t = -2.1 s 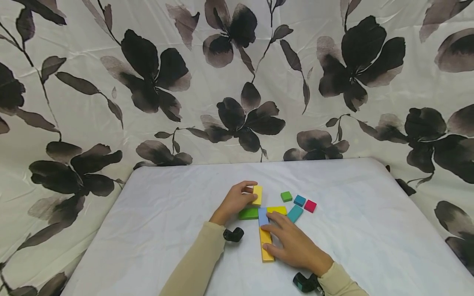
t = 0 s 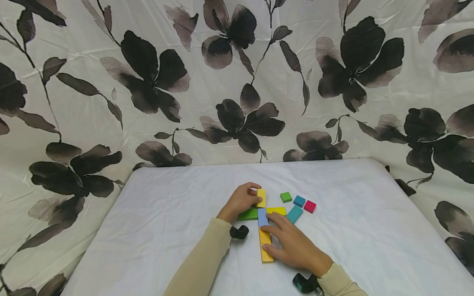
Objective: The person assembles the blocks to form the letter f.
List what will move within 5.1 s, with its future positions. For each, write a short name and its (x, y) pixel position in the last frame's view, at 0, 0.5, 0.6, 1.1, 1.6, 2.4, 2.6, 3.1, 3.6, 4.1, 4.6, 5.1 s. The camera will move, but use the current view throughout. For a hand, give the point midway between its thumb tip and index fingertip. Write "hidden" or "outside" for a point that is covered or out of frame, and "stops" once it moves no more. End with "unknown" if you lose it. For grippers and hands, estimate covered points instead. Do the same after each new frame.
left hand: (255, 192) (255, 194) (254, 194) (254, 194) (254, 195) (253, 196) (252, 195) (250, 196) (245, 200) (244, 207) (249, 217) (254, 221)

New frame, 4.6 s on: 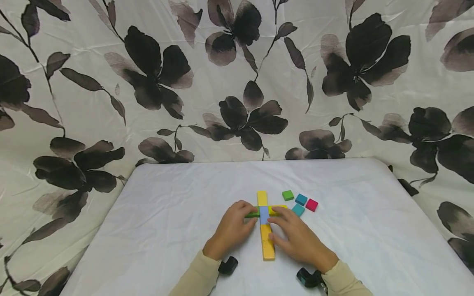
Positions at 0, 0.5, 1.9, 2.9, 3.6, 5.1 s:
left hand: (251, 215) (256, 219) (259, 226) stops
right hand: (261, 227) (276, 218) (284, 217) (283, 215) (284, 216) (284, 208)

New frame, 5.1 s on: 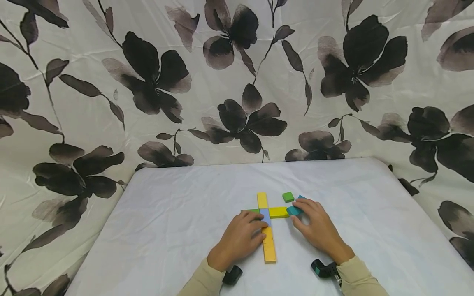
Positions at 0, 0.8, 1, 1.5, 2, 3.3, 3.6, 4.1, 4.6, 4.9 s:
teal rectangular block: (295, 210) (290, 199) (289, 199) (283, 194) (280, 190) (274, 184) (271, 183) (267, 182) stops
right hand: (284, 210) (278, 199) (277, 197) (272, 192) (268, 188) (262, 183) (259, 182) (256, 182) stops

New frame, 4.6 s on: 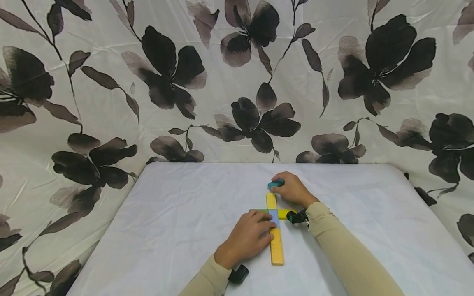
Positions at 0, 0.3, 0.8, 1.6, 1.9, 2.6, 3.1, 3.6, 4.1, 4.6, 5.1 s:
right hand: (265, 184) (263, 185) (263, 186) (263, 185) (264, 183) (264, 183) (264, 183) (268, 183) (269, 183) (270, 182) (283, 179)

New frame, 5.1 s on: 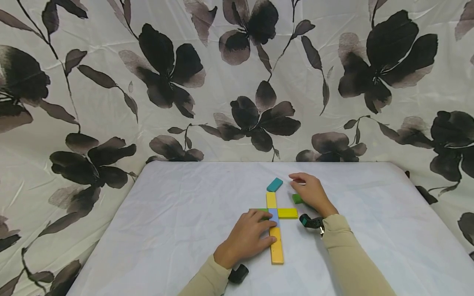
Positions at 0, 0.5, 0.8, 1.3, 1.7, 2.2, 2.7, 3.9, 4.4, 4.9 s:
right hand: (283, 178) (295, 183) (302, 187) (313, 194) (316, 197) (315, 202) (313, 205) (314, 204) (315, 200) (314, 199)

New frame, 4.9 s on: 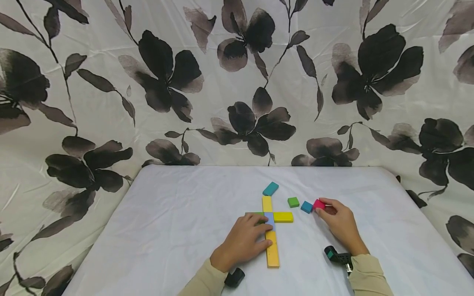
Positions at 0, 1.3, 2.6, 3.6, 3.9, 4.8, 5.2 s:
red square block: (319, 205) (303, 192) (290, 185) (287, 183) stops
right hand: (310, 202) (294, 190) (282, 183) (278, 181) stops

